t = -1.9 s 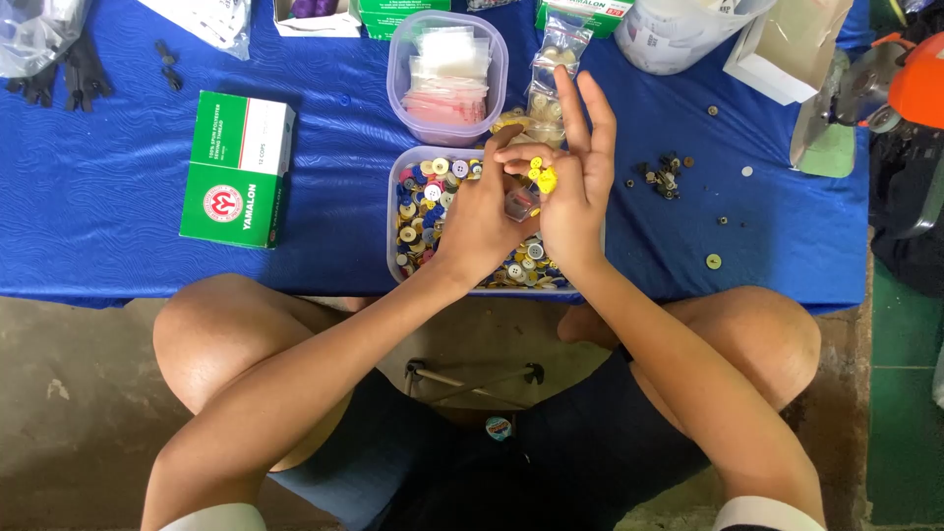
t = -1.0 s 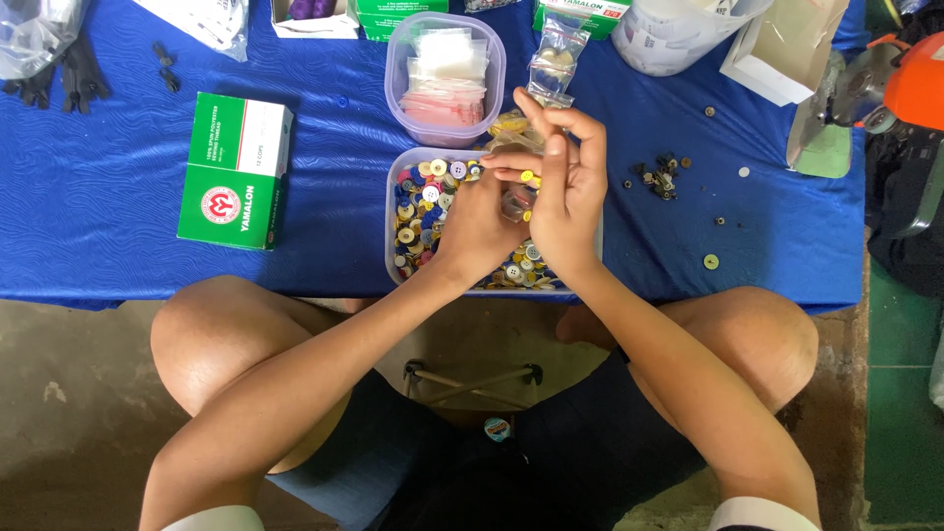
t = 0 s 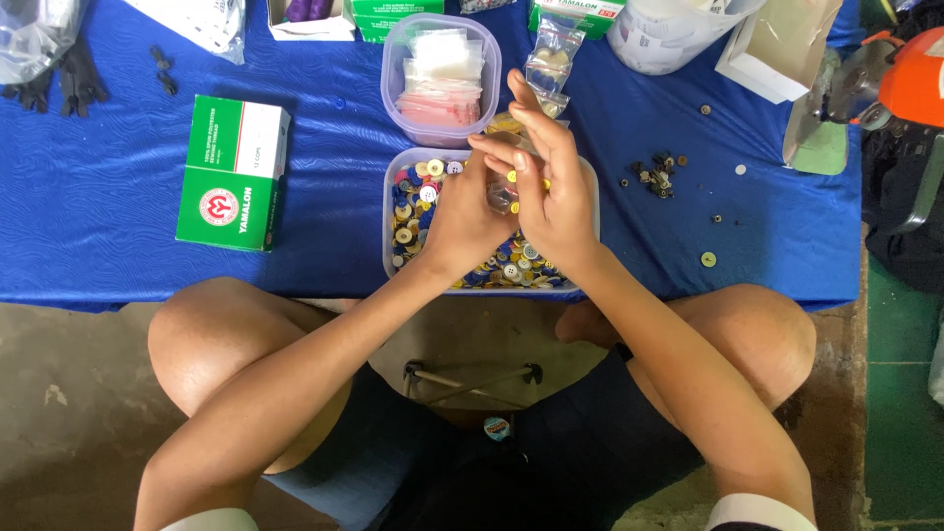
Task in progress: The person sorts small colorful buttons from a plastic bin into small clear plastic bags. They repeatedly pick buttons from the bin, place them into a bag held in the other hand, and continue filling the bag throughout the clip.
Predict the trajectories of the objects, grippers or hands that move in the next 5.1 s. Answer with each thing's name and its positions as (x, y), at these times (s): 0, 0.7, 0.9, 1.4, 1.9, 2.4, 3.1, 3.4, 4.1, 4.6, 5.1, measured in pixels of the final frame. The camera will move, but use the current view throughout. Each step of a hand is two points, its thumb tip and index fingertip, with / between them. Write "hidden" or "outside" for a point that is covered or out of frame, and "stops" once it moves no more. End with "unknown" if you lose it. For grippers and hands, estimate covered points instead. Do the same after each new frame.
small clear plastic bag: (501, 193) (500, 189) (508, 197) (507, 201) (498, 163) (473, 159) (466, 155) (481, 168) (497, 186) (472, 173) (465, 162)
bunch of yellow buttons: (528, 183) (513, 203) (524, 211) (527, 221) hidden hidden hidden hidden hidden hidden hidden
bunch of yellow buttons: hidden hidden hidden hidden hidden hidden hidden hidden hidden (505, 196) (517, 172)
left hand: (527, 197)/(515, 156) (530, 198)/(519, 139) (546, 211)/(527, 155) (544, 220)/(535, 166) (514, 163)/(524, 183) (505, 172)/(477, 116) (504, 147)/(501, 149) (501, 168)/(501, 163) (512, 190)/(504, 179) (502, 176)/(508, 164) (500, 164)/(508, 145)
right hand: (517, 156)/(512, 111) (517, 168)/(498, 129) (537, 160)/(506, 115) (543, 181)/(490, 116) (547, 138)/(528, 151) (536, 195)/(531, 202) (528, 230)/(530, 218) (486, 264)/(487, 243) (479, 248)/(487, 254) (506, 190)/(504, 169) (519, 175)/(517, 151)

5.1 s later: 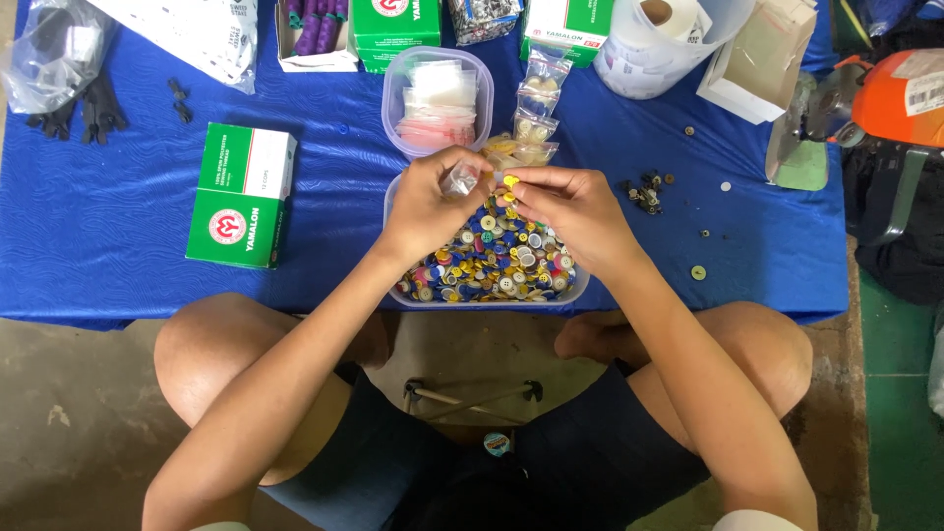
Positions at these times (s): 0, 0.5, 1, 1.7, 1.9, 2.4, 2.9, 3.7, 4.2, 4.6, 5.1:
small clear plastic bag: (460, 180) (459, 181) (464, 184) (462, 186) (461, 184) (457, 180) (463, 188) (466, 193) (468, 196) (491, 215) (498, 213)
left hand: (493, 181)/(500, 164) (492, 181)/(497, 171) (500, 183)/(505, 168) (491, 182)/(495, 172) (491, 185)/(496, 174) (488, 182)/(496, 178) (499, 196)/(501, 185) (498, 201)/(500, 192) (495, 206)/(487, 188) (523, 236)/(512, 194) (518, 243)/(515, 179)
right hand: (511, 191)/(510, 169) (513, 183)/(512, 163) (513, 188)/(508, 170) (512, 190)/(502, 174) (509, 195)/(498, 175) (506, 194)/(500, 176) (504, 195)/(497, 180) (501, 202)/(497, 188) (525, 181)/(517, 165) (526, 200)/(501, 182) (529, 208)/(500, 180)

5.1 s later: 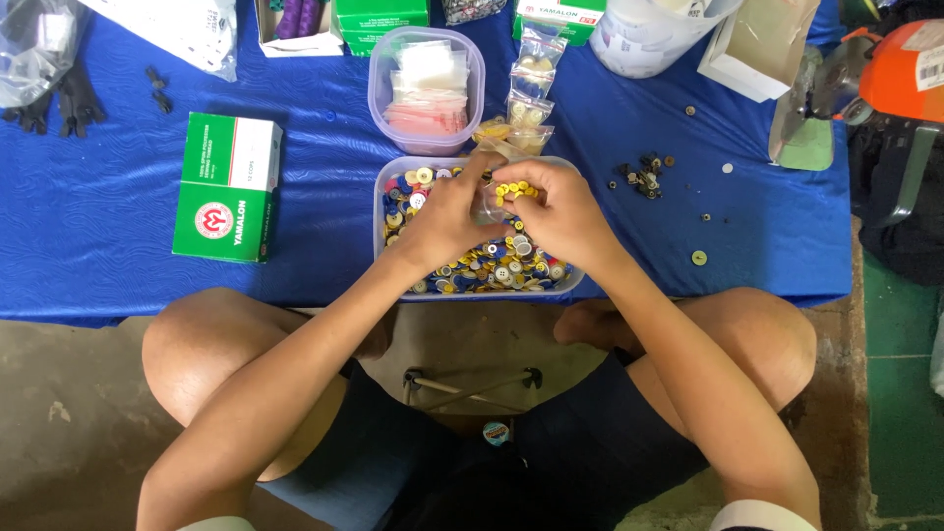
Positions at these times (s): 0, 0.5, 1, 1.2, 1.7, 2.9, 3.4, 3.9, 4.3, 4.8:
small clear plastic bag: (491, 202) (491, 201) (487, 198) (487, 198) (477, 177) hidden (454, 202) (455, 200) (460, 205) (462, 244)
left hand: (512, 233)/(508, 166) (506, 225)/(501, 167) (509, 218)/(500, 161) (508, 219)/(503, 162) (499, 187)/(498, 144) (463, 216)/(441, 190) (472, 215)/(453, 218) (471, 216)/(467, 208) (463, 214)/(473, 197) (464, 265)/(473, 245)
right hand: (523, 196)/(493, 168) (514, 198)/(494, 171) (519, 210)/(486, 168) (501, 196)/(490, 172) (506, 176)/(503, 161) (467, 259)/(493, 198) (481, 225)/(495, 194) (489, 215)/(489, 192) (503, 225)/(487, 212) (484, 277)/(481, 276)

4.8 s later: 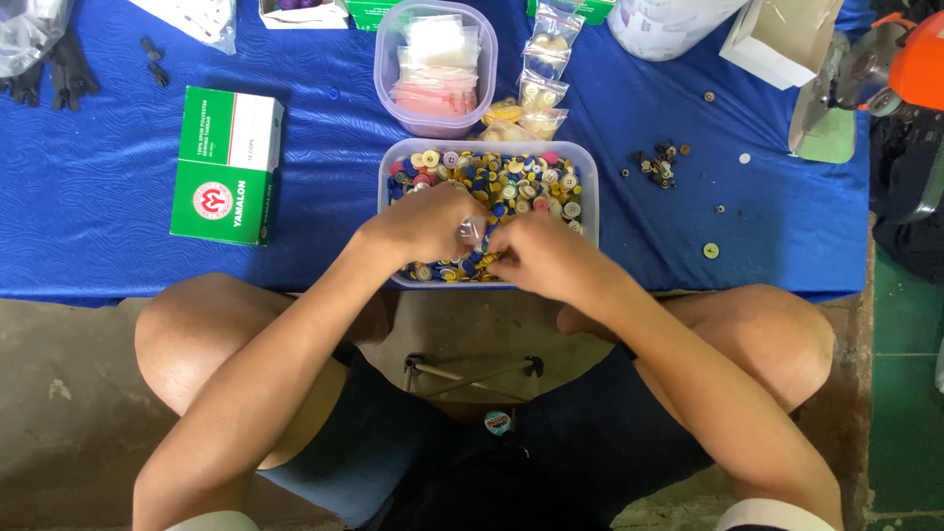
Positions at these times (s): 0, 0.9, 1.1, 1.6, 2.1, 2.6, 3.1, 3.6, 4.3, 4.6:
small clear plastic bag: (470, 232) (472, 236) (471, 231) (475, 201) (475, 199) (471, 190) (470, 185) (470, 184) (471, 182) (466, 176)
bunch of yellow buttons: hidden hidden hidden (507, 219) (502, 214) (505, 202) (504, 193) (500, 190) stops
left hand: (472, 253)/(482, 232) (477, 274)/(468, 242) (479, 262)/(469, 232) (498, 218)/(490, 202) (499, 212)/(497, 204) (499, 202)/(503, 195) (489, 193)/(503, 184) (485, 188)/(502, 180) (490, 185)/(503, 181) (492, 179)/(503, 174)
right hand: (493, 266)/(490, 265) (485, 261)/(485, 246) (487, 257)/(485, 241) (493, 219)/(489, 212) (493, 222)/(496, 204) (498, 212)/(499, 193) (489, 211)/(494, 187) (503, 200)/(490, 177) (493, 206)/(492, 174) (495, 201)/(494, 172)

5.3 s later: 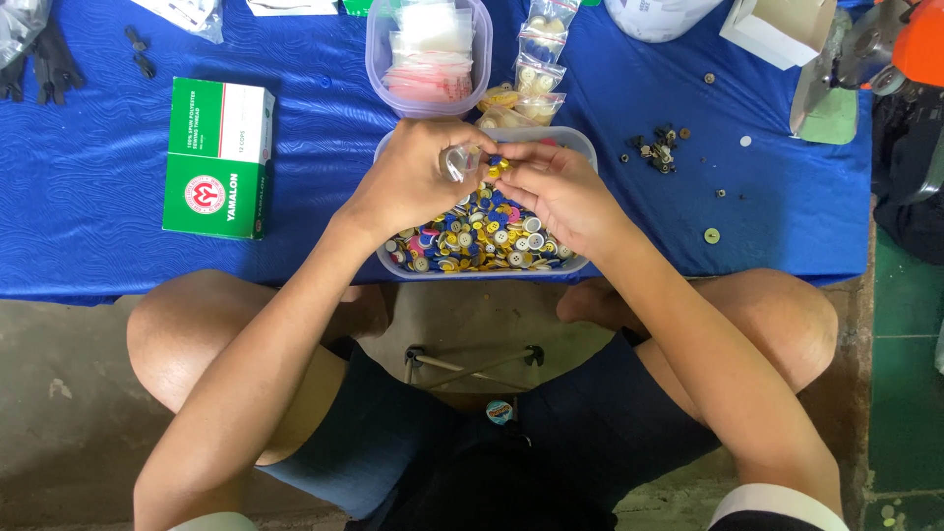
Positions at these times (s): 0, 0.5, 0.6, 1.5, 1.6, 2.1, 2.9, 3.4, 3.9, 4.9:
small clear plastic bag: (457, 162) (461, 163) (464, 164) (467, 172) (467, 172) (460, 161) (461, 159) (465, 171) (462, 166) (485, 179)
bunch of yellow buttons: (496, 170) (496, 173) (496, 173) (499, 166) (499, 166) (498, 163) (503, 154) (504, 159) (494, 169) (518, 156)
left hand: (482, 169)/(497, 153) (476, 163)/(499, 151) (479, 166)/(505, 153) (489, 175)/(499, 160) (487, 172)/(501, 160) (487, 170)/(496, 154) (487, 166)/(499, 150) (481, 174)/(492, 162) (476, 175)/(481, 167) (517, 212)/(507, 136)
right hand: (501, 176)/(495, 149) (503, 176)/(496, 155) (506, 176)/(501, 160) (506, 172)/(494, 156) (506, 172)/(493, 155) (507, 173)/(491, 148) (500, 168)/(491, 146) (507, 165)/(490, 147) (502, 167)/(484, 155) (517, 143)/(502, 129)

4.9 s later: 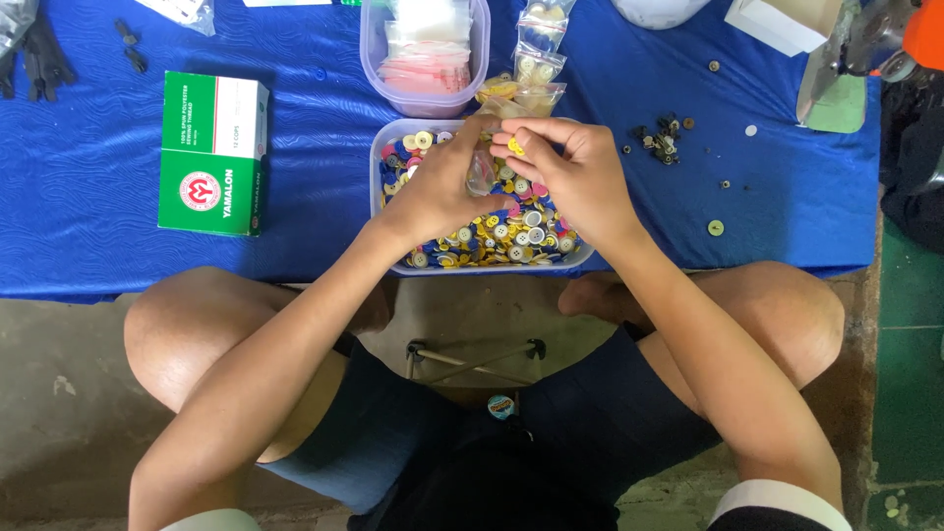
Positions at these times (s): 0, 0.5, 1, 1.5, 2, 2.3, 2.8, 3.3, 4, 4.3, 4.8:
small clear plastic bag: (482, 171) (487, 171) (490, 161) (485, 159) (483, 154) (479, 144) (434, 115) (438, 118) (472, 214) (485, 222) (470, 180)
bunch of yellow buttons: (516, 148) (504, 156) (503, 152) (492, 147) hidden hidden hidden hidden hidden hidden hidden
blue button: hidden hidden hidden hidden hidden (542, 123) (518, 178) hidden hidden hidden hidden
small yellow button: hidden hidden hidden hidden hidden hidden hidden hidden hidden (512, 192) (504, 170)
left hand: (516, 205)/(505, 127) (517, 193)/(504, 122) (513, 182)/(502, 113) (510, 173)/(496, 108) (516, 162)/(492, 98) (512, 158)/(487, 90) (480, 112)/(428, 60) (483, 115)/(448, 101) (474, 231)/(478, 223) (483, 230)/(488, 213) (477, 183)/(490, 175)
right hand: (515, 134)/(499, 120) (506, 147)/(488, 131) (515, 146)/(490, 120) (504, 158)/(484, 111) (497, 149)/(489, 94) (546, 110)/(524, 94) (520, 181)/(496, 179) (494, 197)/(490, 206) (499, 215)/(493, 205) (520, 199)/(518, 187) (512, 173)/(500, 161)

